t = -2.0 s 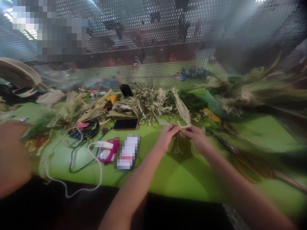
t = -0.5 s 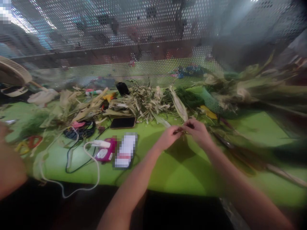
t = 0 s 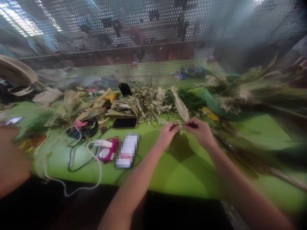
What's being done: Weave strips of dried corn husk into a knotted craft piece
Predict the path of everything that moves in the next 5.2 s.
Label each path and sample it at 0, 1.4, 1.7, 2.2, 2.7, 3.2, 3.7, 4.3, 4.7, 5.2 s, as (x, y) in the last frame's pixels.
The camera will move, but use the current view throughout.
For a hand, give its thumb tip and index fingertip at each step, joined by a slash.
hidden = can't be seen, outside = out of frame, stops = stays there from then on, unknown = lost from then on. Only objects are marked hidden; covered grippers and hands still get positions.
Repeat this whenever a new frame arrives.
left hand: (181, 127)/(180, 126) (183, 132)/(185, 132) (184, 131)/(184, 130) (184, 130)/(184, 131) (177, 125)/(176, 125) (180, 126)/(180, 126) (182, 128)/(182, 125) (177, 124)/(175, 129) (176, 125)/(173, 128) (180, 126)/(179, 132)
right hand: (184, 126)/(185, 126) (183, 129)/(183, 124) (184, 128)/(185, 128) (184, 127)/(184, 126) (180, 129)/(182, 132) (178, 130)/(181, 129) (179, 129)/(182, 130) (177, 131)/(178, 132) (177, 133)/(176, 135) (184, 128)/(183, 127)

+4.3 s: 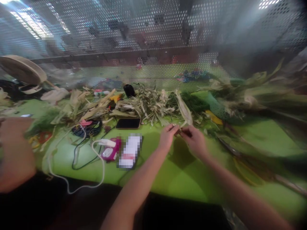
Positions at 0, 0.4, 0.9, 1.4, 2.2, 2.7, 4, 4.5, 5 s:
small knotted corn husk piece: (180, 129) (179, 131) (183, 130) (183, 130) (186, 130) (186, 130) (185, 127) (185, 133) (180, 138)
left hand: (180, 126)/(178, 131) (179, 128)/(176, 130) (183, 128)/(182, 135) (183, 129)/(183, 133) (186, 133)/(187, 136) (187, 132)/(185, 135) (183, 129)/(180, 131) (182, 139)/(183, 139) (180, 139)/(178, 140)
right hand: (181, 133)/(181, 134) (180, 135)/(179, 137) (187, 130)/(187, 129) (186, 132)/(185, 129) (187, 131)/(187, 127) (189, 130)/(190, 130) (194, 125)/(196, 125) (191, 129)/(193, 129) (182, 137)/(182, 137)

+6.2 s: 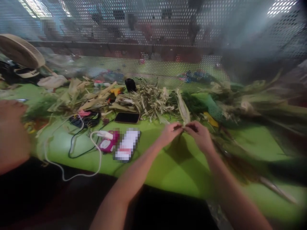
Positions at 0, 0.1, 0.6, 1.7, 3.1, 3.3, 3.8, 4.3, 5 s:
left hand: (184, 129)/(184, 128) (183, 128)/(183, 127) (181, 126)/(181, 127) (182, 127)/(180, 127) (182, 126)/(180, 125) (183, 127)/(181, 125) (183, 128)/(181, 126) (183, 129)/(181, 128) (181, 125)/(178, 126)

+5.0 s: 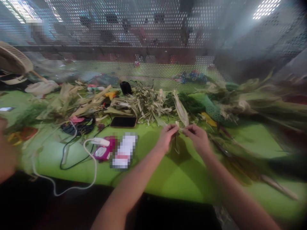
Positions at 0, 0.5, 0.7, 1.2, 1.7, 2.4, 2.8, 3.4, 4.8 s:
small knotted corn husk piece: (179, 128) (183, 130) (182, 130) (182, 130) (177, 131) (191, 127) (186, 127) (178, 126) (182, 136)
pale green corn husk strip: hidden hidden hidden hidden hidden hidden hidden (167, 120) (180, 122)
left hand: (180, 127)/(177, 128) (184, 131)/(183, 132) (182, 132)/(183, 133) (182, 133)/(182, 133) (179, 130)/(179, 132) (189, 151)/(189, 149) (174, 124)/(171, 133) (172, 121)/(175, 131) (182, 131)/(182, 133)
right hand: (184, 130)/(184, 132) (185, 130)/(185, 130) (185, 130)/(184, 131) (183, 131)/(183, 131) (197, 123)/(196, 121) (191, 128)/(190, 127) (178, 132)/(173, 131) (184, 127)/(182, 125) (182, 133)/(185, 132)

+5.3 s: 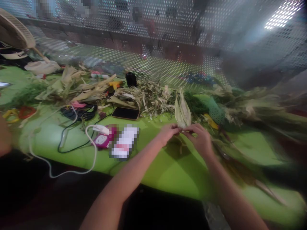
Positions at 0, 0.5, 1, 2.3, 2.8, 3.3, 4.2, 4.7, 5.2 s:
pale green corn husk strip: (181, 119) (184, 119) (184, 119) (184, 120) stops

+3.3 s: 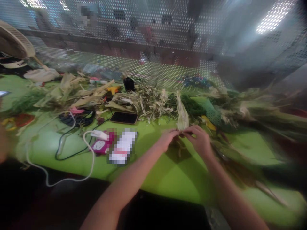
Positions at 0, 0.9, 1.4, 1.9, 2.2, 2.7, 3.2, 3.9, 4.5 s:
pale green corn husk strip: (182, 122) (181, 123) (184, 124) (182, 124) (183, 124) (186, 123) (189, 125) (187, 129) (185, 130)

